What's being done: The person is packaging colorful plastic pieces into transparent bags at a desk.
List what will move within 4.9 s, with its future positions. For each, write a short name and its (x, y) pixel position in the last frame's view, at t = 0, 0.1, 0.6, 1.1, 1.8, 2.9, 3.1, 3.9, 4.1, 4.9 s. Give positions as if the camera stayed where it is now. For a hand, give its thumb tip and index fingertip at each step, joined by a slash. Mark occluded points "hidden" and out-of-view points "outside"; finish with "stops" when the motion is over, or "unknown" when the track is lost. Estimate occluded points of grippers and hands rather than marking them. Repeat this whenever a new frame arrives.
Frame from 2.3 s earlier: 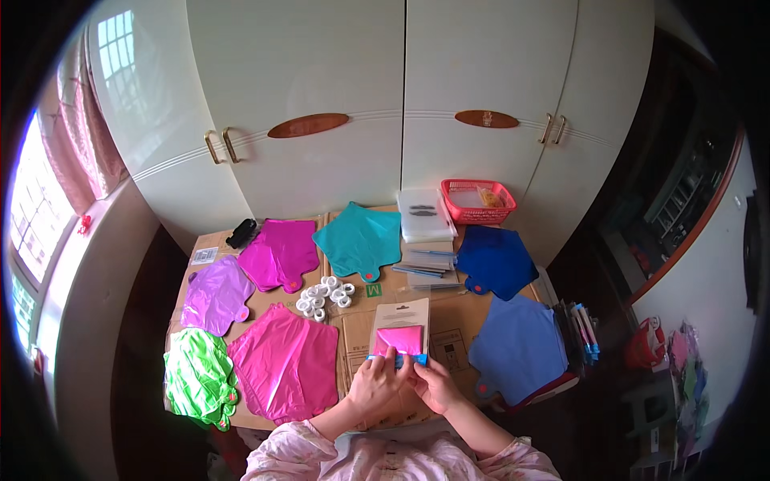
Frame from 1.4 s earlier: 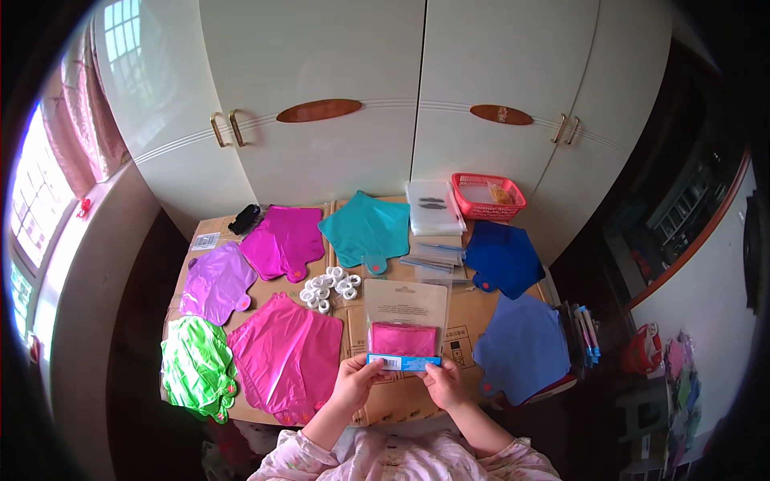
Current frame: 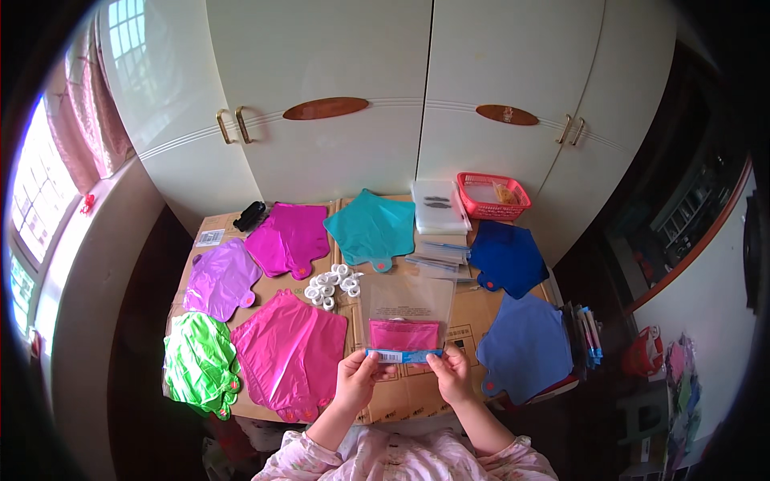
clear bag with card and folded pink balloons: (405, 322) (403, 319) (402, 311) (400, 316) (394, 354) (390, 363) stops
left hand: (372, 352)/(382, 353) (371, 352)/(380, 353) (380, 353)/(378, 346) (384, 359)/(377, 348) (364, 382)/(366, 376) (358, 389)/(360, 379) (360, 391)/(361, 379) (368, 395)/(364, 381) (370, 395)/(365, 382) (374, 398)/(370, 384)
right hand: (429, 354)/(424, 350) (427, 355)/(423, 352) (425, 352)/(421, 354) (416, 358)/(415, 354) (440, 339)/(438, 329) (432, 345)/(440, 338) (435, 337)/(446, 331) (438, 335)/(432, 327) (437, 333)/(430, 326) (431, 327)/(426, 320)

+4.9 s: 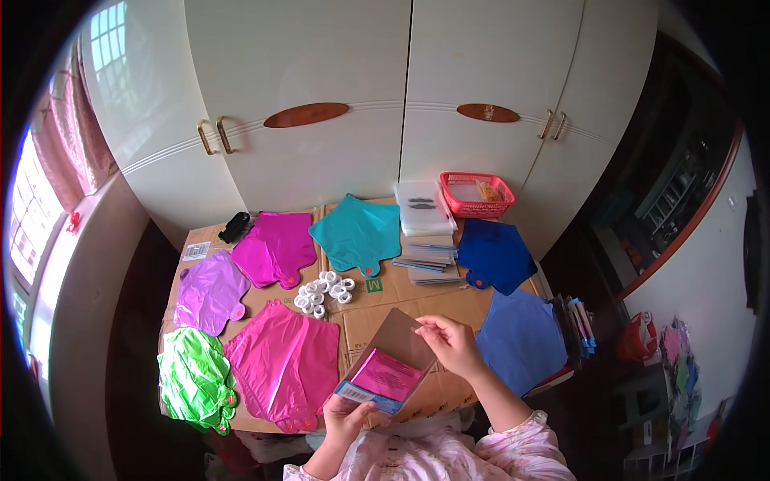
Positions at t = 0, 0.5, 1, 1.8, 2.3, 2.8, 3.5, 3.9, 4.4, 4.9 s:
clear bag with card and folded pink balloons: (390, 364) (395, 345) (389, 347) (391, 340) stops
thin clear straw: hidden hidden hidden (420, 246) (430, 249) (407, 387) (407, 380) (410, 377) (418, 353) (417, 344)
left hand: (371, 403)/(366, 389) (364, 391)/(350, 362) (374, 387)/(380, 374) (387, 377)/(389, 368) (387, 380)/(387, 368) (387, 381)/(387, 370) (389, 392)/(389, 371) (388, 387)/(389, 373) (386, 383)/(389, 372) (417, 391)/(419, 382)
right hand: (422, 329)/(417, 322) (411, 315)/(408, 315) (396, 324)/(392, 320) (432, 257)/(435, 257) (442, 258)/(441, 252) (418, 402)/(416, 397) (422, 411)/(419, 392) (421, 394)/(417, 379) (427, 372)/(421, 365) (432, 371)/(421, 364)

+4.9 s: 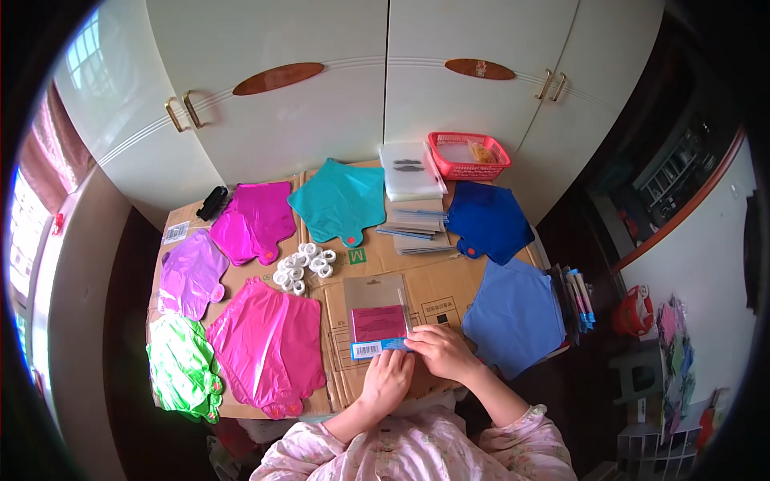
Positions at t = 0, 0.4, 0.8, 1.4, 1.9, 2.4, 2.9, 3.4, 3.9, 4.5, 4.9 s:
clear bag with card and folded pink balloons: (378, 316) (377, 316) (378, 316) (378, 317) (378, 318) (377, 318) (378, 318) (376, 314) (385, 314) (558, 262) (586, 287)
left hand: (406, 370)/(408, 361) (408, 367)/(410, 358) (412, 363)/(408, 358) (410, 366)/(408, 361) (371, 354)/(370, 356) (352, 391)/(354, 360) (358, 356)/(351, 353) (363, 350)/(344, 345) (367, 351)/(368, 345) (373, 349)/(384, 347) (360, 354)/(370, 354)
right hand: (421, 349)/(410, 342) (424, 349)/(410, 342) (425, 348)/(410, 342) (425, 351)/(409, 342) (418, 361)/(409, 344) (411, 356)/(411, 349) (408, 348)/(412, 344) (406, 341)/(414, 313) (421, 345)/(414, 350) (575, 300)/(580, 295) (599, 311)/(604, 303)

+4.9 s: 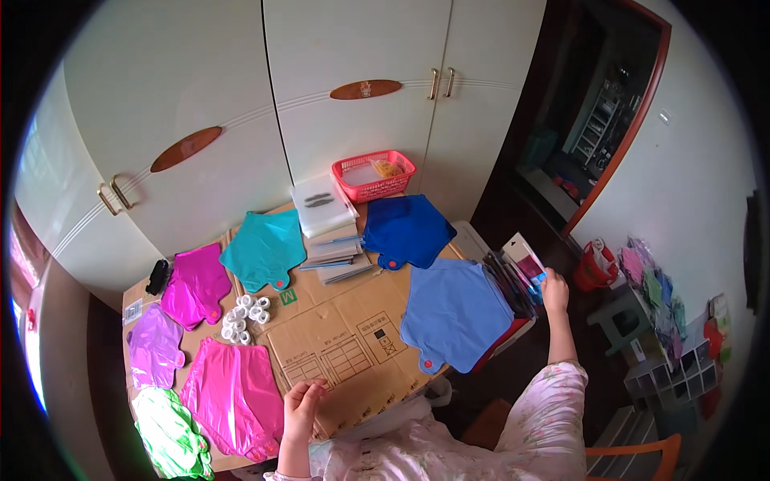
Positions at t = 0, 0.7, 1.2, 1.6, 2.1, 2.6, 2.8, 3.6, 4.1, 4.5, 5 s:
clear bag with card and folded pink balloons: (526, 262) (516, 280) hidden hidden hidden hidden hidden hidden hidden hidden hidden
pink star foil balloon: (235, 396) (235, 396) (235, 396) (235, 396) (225, 395) (224, 393) (219, 394) (281, 350) (322, 353) (333, 349) (333, 349)
left hand: (314, 384)/(323, 382) (299, 475)/(304, 474) outside/(267, 480) outside outside (242, 445)/(236, 435) (251, 437)/(229, 419) (221, 424)/(206, 402) unknown
right hand: (547, 280)/(549, 272) (498, 276)/(500, 261) (266, 441)/(249, 429) (253, 445)/(248, 437) (240, 441)/(247, 432) (242, 426)/(245, 420) (238, 423)/(234, 419) (329, 380)/(333, 376) (334, 404)/(334, 388) (414, 343)/(418, 326) (424, 333)/(425, 331)

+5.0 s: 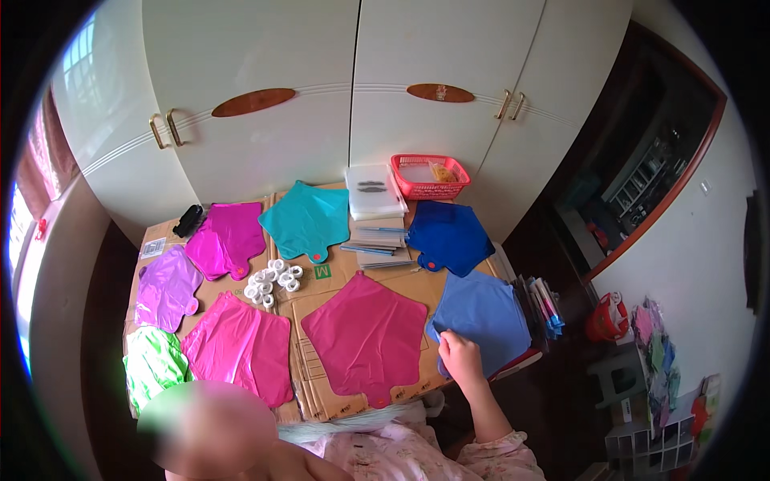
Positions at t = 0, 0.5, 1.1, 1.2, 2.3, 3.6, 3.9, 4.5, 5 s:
light blue star foil balloon: (480, 319) (487, 318) (509, 321) (551, 314) (454, 239) hidden hidden (315, 176) (311, 214)
dark blue star foil balloon: (449, 237) (449, 237) (449, 237) (449, 237) (427, 236) (504, 166) (509, 126) (298, 203) (294, 241)
right hand: (444, 339)/(446, 336) (446, 335)/(454, 336) (536, 316)/(533, 317) (590, 306)/(588, 306) (420, 245)/(424, 247) (542, 127)/(538, 124) (537, 89)/(529, 82) (301, 221)/(298, 218) (300, 253)/(304, 251)

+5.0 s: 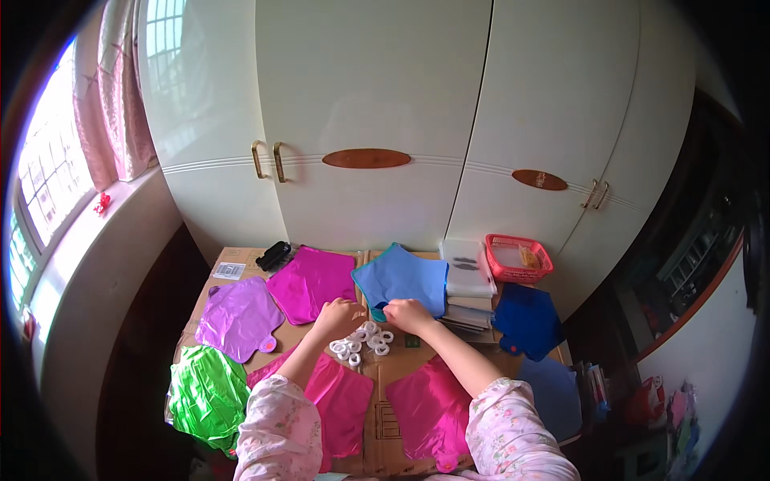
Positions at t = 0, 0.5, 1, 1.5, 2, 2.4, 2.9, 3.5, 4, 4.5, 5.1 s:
light blue star foil balloon: (404, 280) (407, 270) (463, 200) (326, 280) (319, 280) (319, 278) (320, 277) (332, 268) (395, 258) (268, 294) (251, 311)
dark blue star foil balloon: (381, 302) (414, 269) (457, 225) (289, 299) (282, 297) (282, 295) (282, 294) hidden hidden hidden (220, 334)
teal star foil balloon: (365, 280) (388, 298) (458, 216) hidden hidden hidden hidden hidden (331, 190) (267, 256) (209, 329)
magenta star foil balloon: (313, 283) (313, 283) (313, 283) (313, 283) (302, 312) (305, 310) (306, 309) (304, 296) (379, 207) (307, 272) (233, 347)
left hand: (364, 320)/(362, 311) (375, 310)/(374, 307) (369, 313)/(371, 305) (285, 322)/(285, 318) (290, 315)/(292, 314) (298, 316)/(298, 313) (302, 316)/(304, 312) (301, 320)/(291, 307) (306, 323)/(302, 301) (235, 336)/(224, 319) (223, 351)/(214, 338)
right hand: (386, 315)/(390, 314) (396, 293)/(400, 295) (463, 198)/(466, 194) (310, 312)/(312, 311) (309, 313)/(310, 308) (310, 312)/(315, 306) (307, 313)/(316, 306) (314, 291)/(322, 289) (407, 201)/(413, 200) (260, 325)/(261, 324) (249, 354)/(252, 352)

